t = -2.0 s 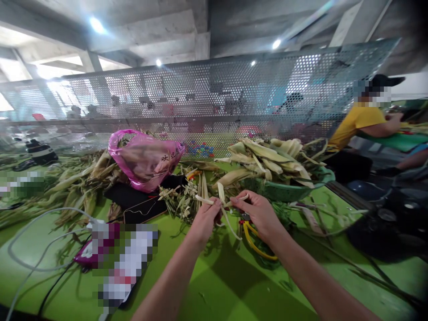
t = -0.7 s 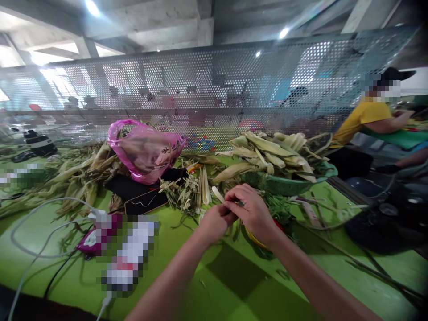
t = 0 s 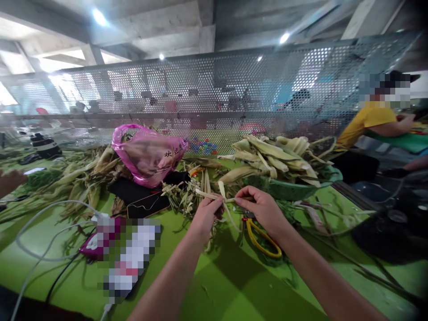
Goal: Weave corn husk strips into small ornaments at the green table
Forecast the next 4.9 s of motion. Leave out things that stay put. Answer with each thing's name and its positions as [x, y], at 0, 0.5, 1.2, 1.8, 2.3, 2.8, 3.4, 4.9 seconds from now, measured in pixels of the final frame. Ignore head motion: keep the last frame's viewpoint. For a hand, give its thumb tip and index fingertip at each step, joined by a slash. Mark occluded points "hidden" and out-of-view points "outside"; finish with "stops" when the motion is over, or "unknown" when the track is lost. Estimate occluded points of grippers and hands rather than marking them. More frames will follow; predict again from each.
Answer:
woven corn husk strip ornament: [223, 200] [219, 195] [221, 198] [224, 199] [230, 200] [229, 198] [222, 197] [235, 204]
left hand: [225, 198]/[224, 202] [221, 195]/[220, 198] [223, 197]/[219, 197] [225, 196]/[222, 199] [232, 202]/[227, 204] [232, 203]/[229, 203] [224, 196]/[223, 202] [240, 212]/[241, 219]
right hand: [235, 198]/[238, 199] [238, 194]/[240, 190] [224, 203]/[223, 206] [230, 199]/[230, 199] [235, 196]/[233, 196] [236, 195]/[235, 198] [229, 201]/[234, 208] [235, 196]/[239, 199]

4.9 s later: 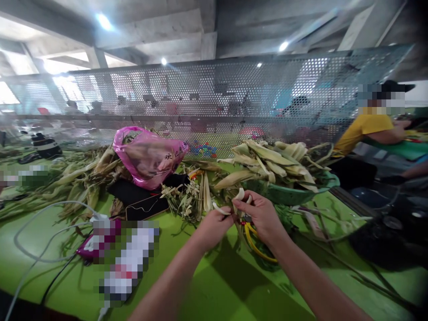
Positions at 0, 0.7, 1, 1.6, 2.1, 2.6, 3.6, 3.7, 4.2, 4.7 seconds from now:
woven corn husk strip ornament: [233, 208] [212, 196] [211, 199] [218, 202] [220, 202] [221, 203] [221, 202] [221, 203] [229, 205] [228, 203]
left hand: [238, 216]/[239, 222] [215, 195]/[215, 203] [213, 194]/[214, 202] [221, 204]/[219, 210] [224, 199]/[216, 208] [226, 201]/[222, 209] [222, 202]/[221, 209] [224, 206]/[223, 211] [231, 213]/[230, 217] [230, 210]/[233, 213]
right hand: [233, 200]/[238, 203] [227, 201]/[227, 208] [218, 211]/[222, 221] [226, 208]/[224, 209] [231, 206]/[226, 205] [227, 207]/[227, 208] [229, 205]/[227, 204] [229, 207]/[227, 206] [230, 203]/[232, 206] [234, 197]/[231, 194]

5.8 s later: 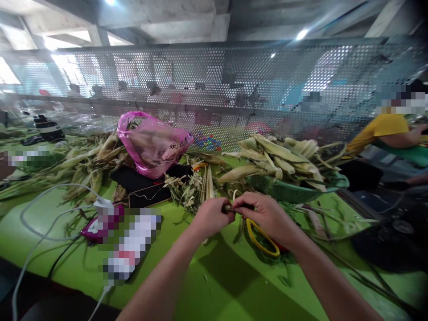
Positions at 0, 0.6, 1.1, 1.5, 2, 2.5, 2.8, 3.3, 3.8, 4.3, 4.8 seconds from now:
woven corn husk strip ornament: [231, 207] [228, 205] [231, 201] [230, 202] [215, 194] [221, 192] [218, 192] [217, 193] [223, 197] [230, 201] [231, 201]
left hand: [232, 214]/[230, 216] [232, 213]/[232, 216] [239, 208]/[233, 211] [236, 214]/[234, 215] [217, 186]/[217, 187] [227, 190]/[225, 191] [223, 188]/[221, 192] [220, 187]/[218, 194] [224, 188]/[221, 197] [238, 199]/[233, 205] [237, 199]/[234, 206]
right hand: [238, 208]/[233, 211] [239, 210]/[228, 208] [241, 199]/[238, 194] [233, 204]/[234, 202] [222, 208]/[219, 208] [222, 202]/[222, 207] [225, 205]/[229, 210] [230, 197]/[229, 194] [239, 194]/[242, 200] [237, 196]/[236, 198] [240, 192]/[239, 196]

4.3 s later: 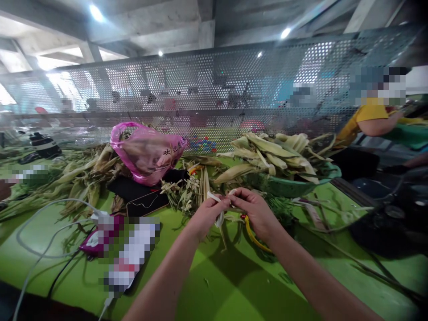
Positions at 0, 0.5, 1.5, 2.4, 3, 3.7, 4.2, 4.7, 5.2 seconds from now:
woven corn husk strip ornament: [224, 202] [226, 201] [225, 198] [233, 205] [227, 200] [222, 198] stops
left hand: [232, 199]/[228, 206] [230, 200]/[230, 207] [232, 200]/[229, 207] [245, 219]/[243, 222] [229, 199]/[233, 209] [223, 194]/[227, 199] [222, 193]/[221, 203] [219, 191]/[220, 198] [222, 192]/[219, 201]
right hand: [230, 196]/[230, 198] [233, 192]/[233, 196] [234, 194]/[238, 200] [229, 198]/[231, 201] [231, 195]/[233, 200] [234, 194]/[236, 204] [230, 197]/[235, 204] [236, 193]/[239, 191] [224, 203]/[228, 210]

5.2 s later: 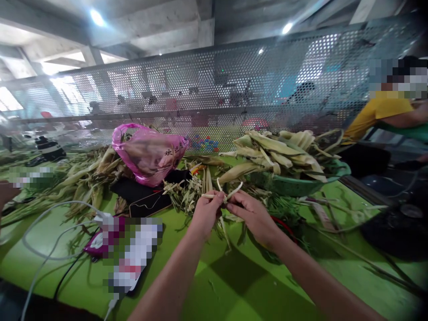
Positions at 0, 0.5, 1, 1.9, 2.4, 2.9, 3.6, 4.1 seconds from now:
woven corn husk strip ornament: [224, 198] [223, 197] [230, 201] [235, 205] [232, 200] [226, 197] [223, 197] [233, 204]
left hand: [225, 193]/[222, 201] [222, 191]/[222, 199] [235, 199]/[229, 205] [241, 209]/[240, 215] [235, 199]/[235, 206] [229, 194]/[226, 204] [223, 191]/[217, 200] [241, 210]/[242, 213]
right hand: [227, 204]/[231, 211] [228, 202]/[230, 202] [234, 196]/[238, 200] [235, 195]/[237, 197] [235, 194]/[238, 199] [234, 193]/[234, 200] [229, 202]/[236, 212] [234, 199]/[234, 198]

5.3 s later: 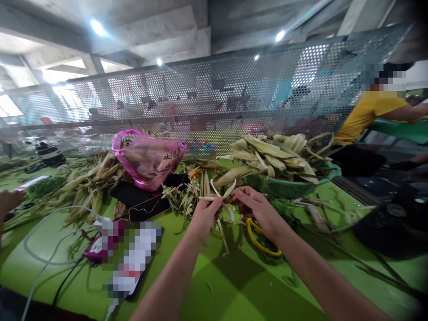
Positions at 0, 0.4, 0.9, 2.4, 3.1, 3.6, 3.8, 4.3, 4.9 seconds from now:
left hand: [224, 197]/[224, 204] [214, 193]/[215, 200] [225, 206]/[221, 211] [222, 198]/[220, 205] [221, 196]/[220, 207] [233, 202]/[231, 211] [233, 202]/[230, 210] [221, 197]/[220, 204] [231, 208]/[232, 212]
right hand: [233, 193]/[233, 199] [215, 212]/[222, 218] [225, 207]/[223, 208] [227, 211]/[218, 207] [227, 211]/[220, 211] [234, 197]/[234, 198] [233, 197]/[234, 195] [229, 198]/[230, 196] [228, 201]/[227, 195]

